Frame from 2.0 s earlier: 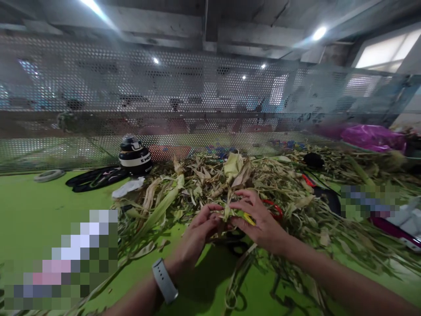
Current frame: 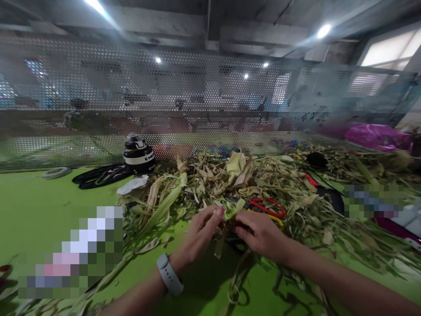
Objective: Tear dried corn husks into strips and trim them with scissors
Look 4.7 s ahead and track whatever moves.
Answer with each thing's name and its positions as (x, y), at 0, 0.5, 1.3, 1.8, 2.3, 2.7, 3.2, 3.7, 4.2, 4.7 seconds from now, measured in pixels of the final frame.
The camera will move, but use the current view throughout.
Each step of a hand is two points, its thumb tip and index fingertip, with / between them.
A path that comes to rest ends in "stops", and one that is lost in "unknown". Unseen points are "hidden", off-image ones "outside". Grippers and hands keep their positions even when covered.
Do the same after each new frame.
bunch of thin corn husk strips: (224, 225) (232, 218) (233, 220) (230, 238) (223, 210) (188, 190) (179, 181) (179, 185) (195, 192) (199, 194)
left hand: (226, 211)/(225, 227) (233, 218)/(232, 214) (237, 227)/(241, 232) (243, 248)/(240, 252) (226, 210)/(226, 213) (188, 183)/(188, 183) (178, 176)/(179, 176) (181, 180)/(182, 179) (196, 192)/(196, 190) (198, 196)/(197, 193)
right hand: (234, 229)/(231, 230) (241, 221)/(227, 214) (240, 217)/(239, 225) (252, 190)/(252, 199) (234, 218)/(239, 232) (236, 225)/(244, 235) (232, 210)/(234, 213) (248, 191)/(245, 189) (261, 246)/(252, 239) (253, 217)/(249, 215)

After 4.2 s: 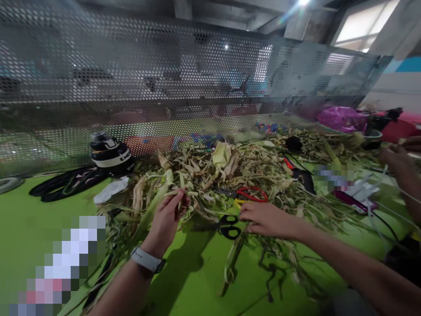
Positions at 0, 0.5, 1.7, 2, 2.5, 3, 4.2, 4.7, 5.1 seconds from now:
scissors with red and yellow handles: (243, 197) (243, 197) (244, 201) (248, 201) (241, 206) (246, 212) stops
bunch of thin corn husk strips: (184, 193) (187, 194) (199, 197) (197, 195) (203, 203) (200, 202) (222, 222) (214, 224) hidden
broad pale green corn husk: hidden hidden hidden hidden hidden (221, 157) (221, 157) (223, 162) (220, 178)
left hand: (185, 193)/(184, 191) (187, 196)/(186, 193) (200, 200)/(201, 198) (196, 198)/(197, 197) (204, 204)/(202, 204) (201, 203)/(200, 203) (221, 228)/(224, 220) (200, 191)/(200, 186) (224, 177)/(221, 185)
right hand: (248, 231)/(240, 226) (241, 209)/(237, 206) (251, 204)/(251, 200) (242, 208)/(249, 203) (240, 208)/(242, 207) (248, 178)/(249, 174) (234, 167)/(226, 165) (229, 152)/(220, 151) (228, 150)/(227, 140)

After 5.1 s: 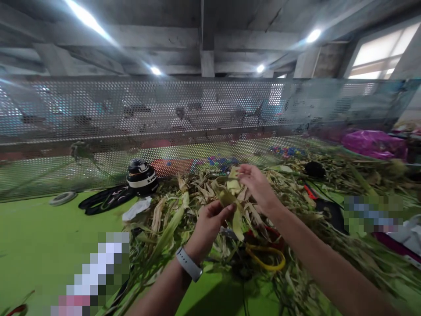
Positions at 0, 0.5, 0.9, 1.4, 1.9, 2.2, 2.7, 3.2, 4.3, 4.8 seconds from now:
broad pale green corn husk: (233, 205) (237, 221) (232, 221) (233, 227) (232, 226) (226, 226) (232, 222) (234, 220) (232, 229) (228, 230)
left hand: (235, 206)/(232, 215) (233, 209)/(230, 214) (230, 207)/(221, 212) (232, 222)/(233, 211) (226, 215)/(219, 220) (229, 216)/(227, 220) (228, 215)/(222, 221) (229, 214)/(227, 222) (230, 218)/(228, 225) (228, 223)/(228, 229)
right hand: (239, 179)/(239, 170) (232, 205)/(238, 208) (231, 206)/(238, 206) (231, 211)/(235, 210) (231, 209)/(235, 208) (229, 208)/(234, 212) (231, 209)/(227, 205) (231, 207)/(226, 206) (228, 212)/(226, 220) (219, 244)/(217, 242)

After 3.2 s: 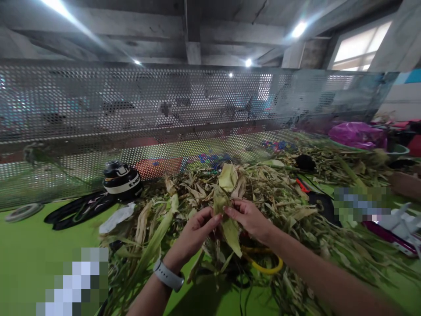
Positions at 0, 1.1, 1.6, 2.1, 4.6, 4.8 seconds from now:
broad pale green corn husk: (228, 223) (226, 233) (222, 234) (195, 208) stops
left hand: (222, 219)/(220, 227) (223, 223)/(222, 231) (221, 229)/(222, 236) (194, 203)/(193, 208) (189, 194)/(189, 195) (193, 195)/(192, 202)
right hand: (223, 211)/(218, 210) (221, 217)/(219, 224) (212, 255)/(210, 251) (256, 186)/(265, 195) (234, 313)/(223, 290) (251, 239)/(246, 225)

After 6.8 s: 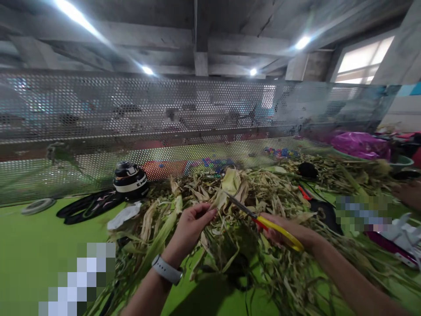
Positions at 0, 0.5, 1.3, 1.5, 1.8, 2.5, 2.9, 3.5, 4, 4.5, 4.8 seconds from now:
scissors with red and yellow handles: (264, 222) (263, 223) (259, 225) (256, 229) (257, 239) (258, 238) (262, 228) (260, 227) (260, 225) (266, 218) (264, 220)
broad pale green corn husk: (218, 203) (223, 206) (222, 206) (224, 206) (222, 205) (194, 199) (176, 191) (199, 201) (214, 199) (223, 202) (224, 200)
left hand: (219, 211)/(219, 211) (223, 216)/(223, 216) (221, 216)/(221, 216) (222, 216)/(222, 217) (221, 215)/(219, 212) (203, 199)/(199, 199) (180, 189)/(181, 194) (201, 201)/(196, 194) (215, 210)/(216, 200) (220, 213)/(223, 207) (218, 211)/(217, 201)
right hand: (266, 231)/(261, 230) (263, 232)/(259, 231) (252, 230)/(262, 231) (257, 234)/(261, 228) (260, 229)/(259, 226) (266, 243)/(261, 231) (266, 227)/(269, 227) (254, 239)/(257, 234) (252, 237)/(258, 231) (255, 223)/(264, 225) (253, 226)/(263, 227)

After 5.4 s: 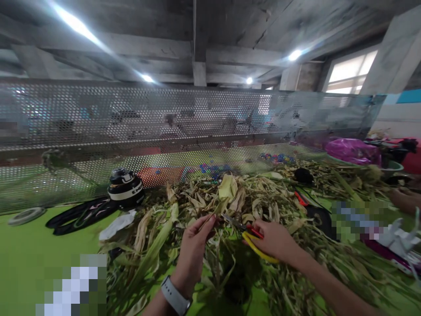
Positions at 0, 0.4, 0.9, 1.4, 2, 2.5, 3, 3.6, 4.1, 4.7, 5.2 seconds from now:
scissors with red and yellow handles: (250, 237) (253, 253) stops
broad pale green corn husk: (219, 212) (233, 216) (238, 241) (236, 244) (223, 218) (222, 215) (219, 211) (218, 217) (217, 218) (219, 216) (220, 216)
left hand: (215, 219)/(217, 216) (229, 228)/(229, 223) (242, 243)/(238, 250) (239, 248)/(229, 253) (230, 231)/(227, 237) (230, 229)/(230, 231) (231, 230)/(228, 228) (233, 231)/(231, 227) (230, 231)/(228, 231) (229, 231)/(223, 235) (229, 230)/(227, 236)
right hand: (249, 237)/(258, 237) (242, 217)/(240, 220) (233, 214)/(234, 216) (245, 203)/(248, 209) (234, 238)/(232, 239) (237, 227)/(236, 227) (235, 222)/(236, 221) (233, 225)/(234, 226) (232, 226)/(234, 228) (233, 233)/(231, 231) (232, 227)/(232, 230)

